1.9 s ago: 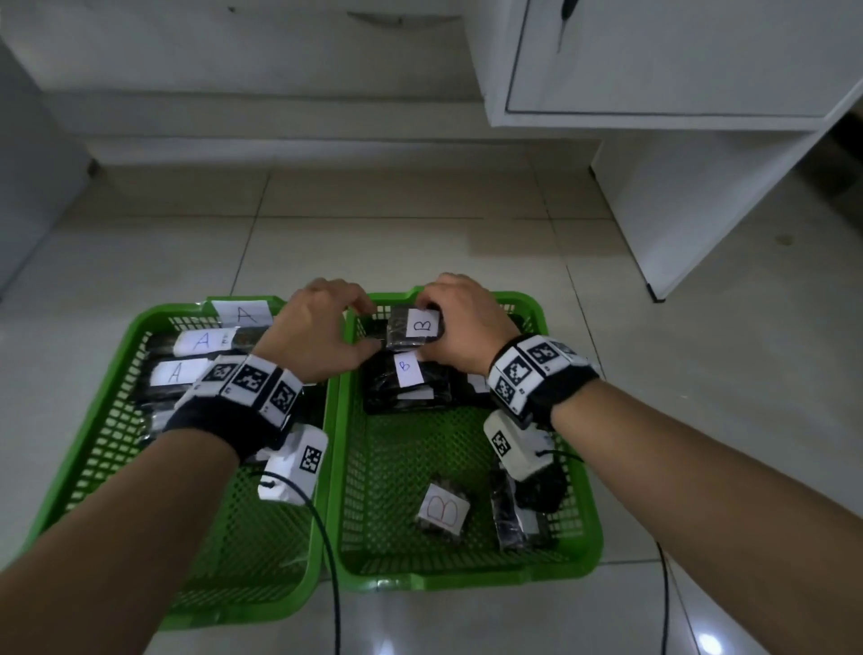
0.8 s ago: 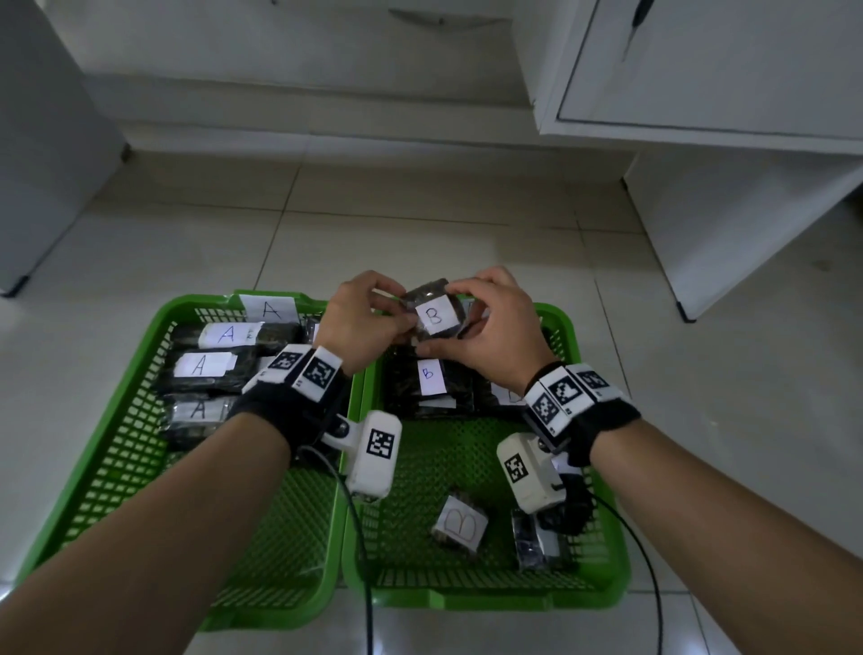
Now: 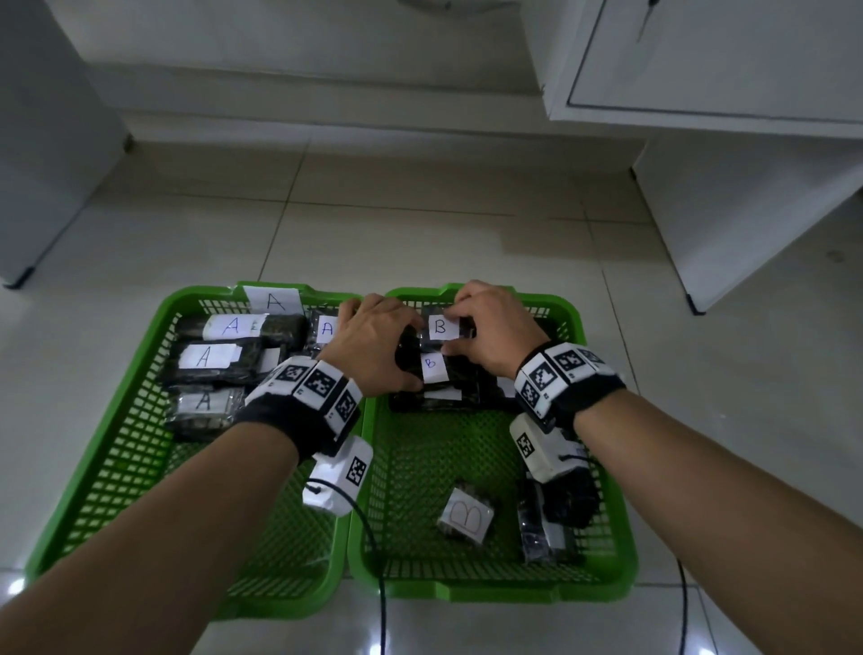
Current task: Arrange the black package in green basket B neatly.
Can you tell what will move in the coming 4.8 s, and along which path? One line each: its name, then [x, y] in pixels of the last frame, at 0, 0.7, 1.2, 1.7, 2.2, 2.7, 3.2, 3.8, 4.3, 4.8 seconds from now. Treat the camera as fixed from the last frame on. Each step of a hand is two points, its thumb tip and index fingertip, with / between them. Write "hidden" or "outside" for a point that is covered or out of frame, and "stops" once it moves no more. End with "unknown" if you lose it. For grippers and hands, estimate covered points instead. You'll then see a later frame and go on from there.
black package with small blue B label: [570, 494] [570, 494] [570, 494] [578, 501] [522, 409] [547, 375] [543, 373] [512, 432] [519, 432] [519, 432]
long shiny black package with B label: [542, 527] [542, 527] [542, 527] [542, 527] [542, 527] [542, 527] [535, 518] [436, 458] [493, 364] [520, 394]
left hand: [425, 386]/[422, 327] [446, 347]/[436, 324] [454, 345]/[442, 321] [482, 439]/[473, 459] [498, 402]/[505, 413] [501, 482]/[518, 437] [516, 490]/[505, 457] [415, 424]/[423, 418] [468, 347]/[466, 339] [470, 448]/[443, 460]
right hand: [440, 351]/[446, 320] [486, 334]/[483, 326] [520, 396]/[523, 393] [520, 458]/[545, 424] [506, 442]/[523, 389] [550, 399]/[556, 362] [546, 404]/[555, 369] [527, 443]/[525, 411] [487, 394]/[495, 342] [535, 391]/[529, 377]

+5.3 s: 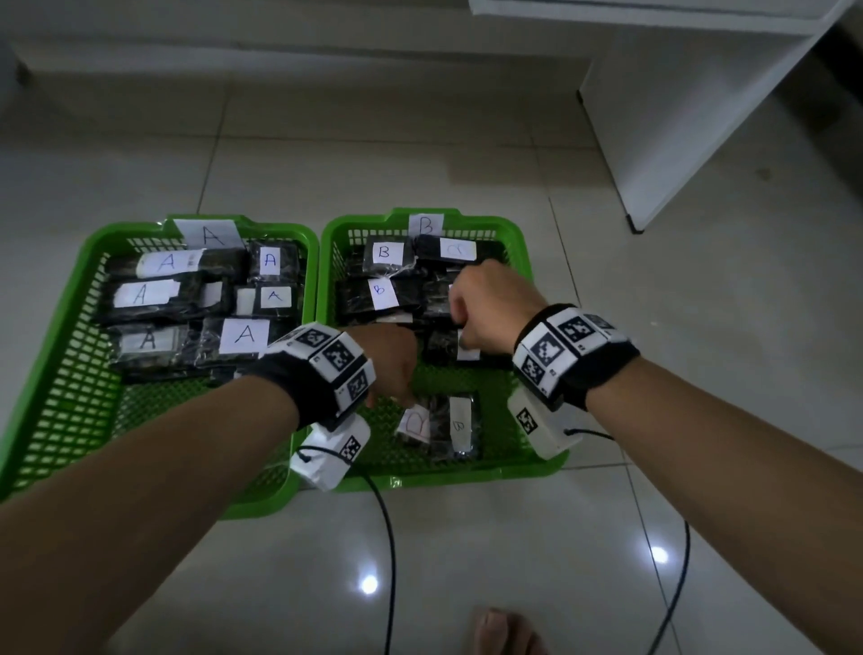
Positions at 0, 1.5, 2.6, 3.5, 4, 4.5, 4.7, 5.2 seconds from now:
small square package with red B label: [415, 424] [413, 236] [428, 247] [440, 273] [444, 271] [437, 271] stops
short dark package with B label strip: [456, 427] [458, 258] [488, 294] [494, 257] [481, 268] [480, 274] [481, 276] [477, 283]
left hand: [415, 403]/[389, 399] [414, 265]/[400, 218] [419, 234]/[416, 214] [450, 295]/[445, 246] [449, 291]/[447, 249] [443, 288]/[438, 245] [442, 279]/[430, 233] [431, 297]/[426, 257]
right hand: [465, 342]/[458, 331] [427, 279]/[464, 252] [470, 273]/[469, 232] [498, 291]/[480, 227] [490, 298]/[465, 235] [486, 303]/[465, 249] [479, 309]/[468, 251] [472, 308]/[463, 263]

